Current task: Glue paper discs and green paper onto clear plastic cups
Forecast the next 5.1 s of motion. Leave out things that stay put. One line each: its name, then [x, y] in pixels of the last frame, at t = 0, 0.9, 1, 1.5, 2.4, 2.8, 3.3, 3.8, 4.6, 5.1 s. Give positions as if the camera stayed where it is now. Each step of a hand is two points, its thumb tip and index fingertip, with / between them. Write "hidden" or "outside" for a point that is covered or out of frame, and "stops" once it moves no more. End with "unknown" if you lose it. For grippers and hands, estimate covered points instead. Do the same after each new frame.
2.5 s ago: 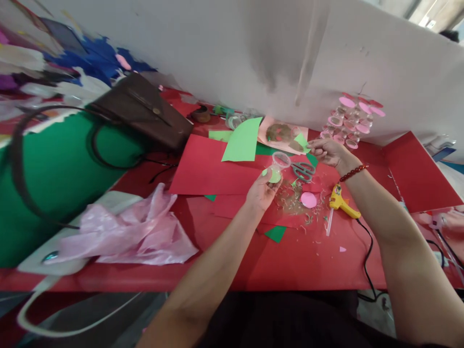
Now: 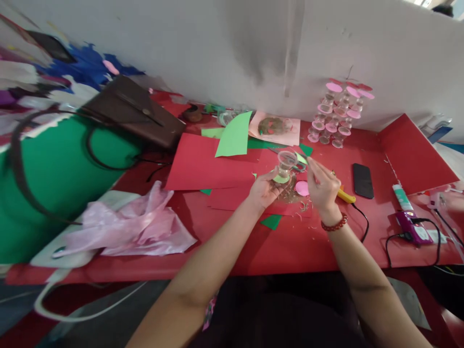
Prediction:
clear plastic cup hourglass with green base: [284, 167] [285, 175] [284, 175] [284, 175] [285, 177] [286, 173] [286, 182] [285, 179] [282, 182] [281, 181]
small light green paper square: [301, 159] [290, 160] [290, 159] [290, 160] [291, 161] [288, 156] [295, 167] [295, 165] [292, 172] [289, 166]
left hand: [280, 168]/[281, 166] [282, 168]/[281, 171] [281, 168]/[281, 171] [281, 168]/[279, 170] [281, 170]/[282, 171] [280, 167]/[289, 167] [284, 170]/[295, 177] [283, 171]/[287, 171] stops
right hand: [309, 168]/[301, 159] [301, 173]/[290, 164] [300, 174]/[289, 165] [295, 180]/[289, 162] [293, 177]/[292, 162] [316, 168]/[313, 163] [301, 174]/[294, 169] [305, 174]/[295, 166] [289, 185]/[285, 167] [297, 177]/[290, 164]

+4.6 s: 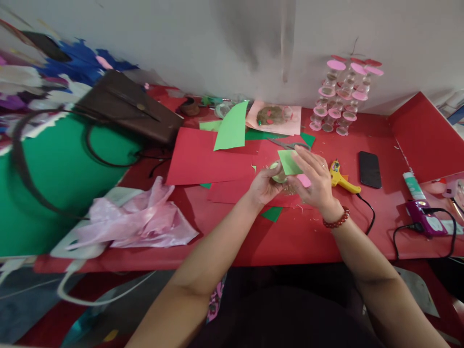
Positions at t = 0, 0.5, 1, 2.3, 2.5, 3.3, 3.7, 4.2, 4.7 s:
clear plastic cup hourglass with green base: [281, 173] [281, 172] [287, 171] [287, 166] [290, 165] [287, 160] [296, 165] [297, 168] [294, 169]
small light green paper square: [289, 161] [286, 155] [306, 147] [308, 159] stops
left hand: [282, 165]/[284, 161] [279, 163]/[286, 161] [283, 168]/[295, 166] [283, 159]/[290, 164] [284, 149]/[294, 156] [299, 167]/[293, 160] [304, 178]/[300, 162] stops
right hand: [288, 176]/[282, 158] [296, 167]/[288, 153] [319, 153]/[311, 159] [285, 170]/[284, 159] [287, 169]/[286, 158] [304, 156]/[300, 159] [302, 155]/[307, 165] [302, 160]/[310, 167] [300, 163]/[307, 168]

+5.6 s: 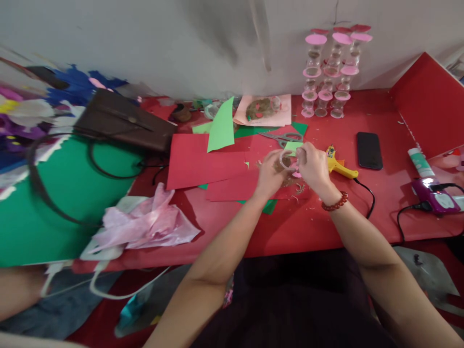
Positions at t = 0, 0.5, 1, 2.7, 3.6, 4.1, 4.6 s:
clear plastic cup hourglass with green base: [286, 161] [283, 160] [285, 160] [280, 152] [274, 152] [279, 157] [281, 158]
left hand: [295, 167]/[292, 154] [294, 164]/[289, 151] [294, 163]/[289, 150] [289, 160]/[287, 143] [286, 158]/[280, 146] [291, 161]/[285, 149] [292, 165]/[287, 150]
right hand: [299, 150]/[296, 156] [299, 144]/[301, 153] [298, 151]/[296, 158] [282, 150]/[279, 140] [276, 156]/[286, 153] [293, 152]/[293, 159] [299, 149]/[300, 155]

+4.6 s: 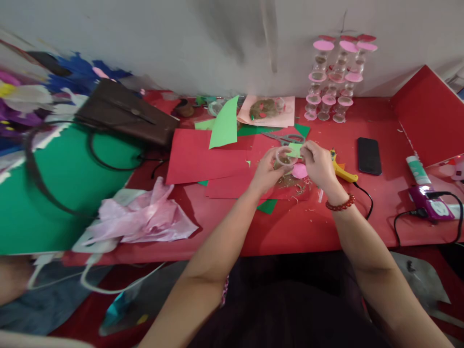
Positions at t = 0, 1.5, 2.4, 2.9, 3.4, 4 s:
clear plastic cup hourglass with green base: [283, 159] [289, 166] stops
left hand: [294, 166]/[290, 151] [297, 176]/[299, 160] [299, 172]/[293, 155] [298, 172]/[296, 156] stops

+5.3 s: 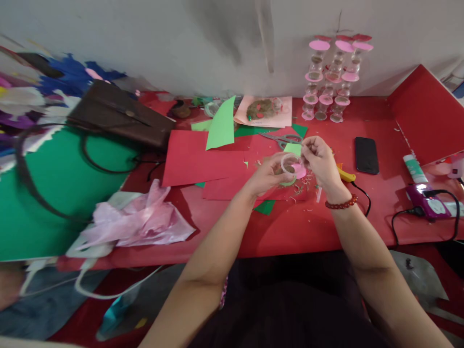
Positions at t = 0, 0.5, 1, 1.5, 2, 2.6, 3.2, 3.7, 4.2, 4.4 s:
clear plastic cup hourglass with green base: [289, 168] [287, 164] stops
left hand: [295, 177]/[297, 161] [296, 170]/[288, 154] [294, 172]/[292, 155] [296, 169]/[288, 152] [294, 173]/[293, 157] [296, 170]/[288, 152] [291, 168]/[291, 153] [292, 170]/[291, 154] [290, 167]/[288, 152] [292, 171]/[289, 153]
right hand: [298, 138]/[302, 149] [295, 151]/[303, 159] [300, 151]/[303, 160] [295, 154]/[298, 162] [295, 147]/[301, 159] [294, 152]/[299, 161] [296, 147]/[301, 157] [313, 126]/[314, 153] [295, 148]/[300, 160] [306, 141]/[307, 154]

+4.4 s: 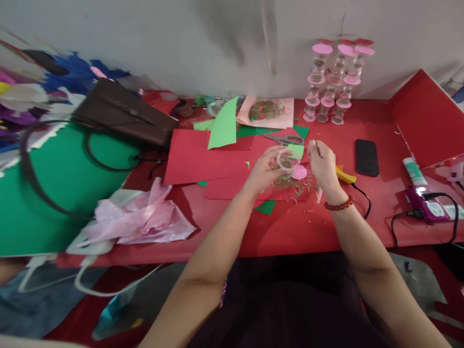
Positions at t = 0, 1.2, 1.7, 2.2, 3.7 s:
right hand: [307, 142]/[308, 155] [296, 151]/[303, 162] [307, 143]/[309, 154] [294, 152]/[300, 162] [298, 154]/[303, 162]

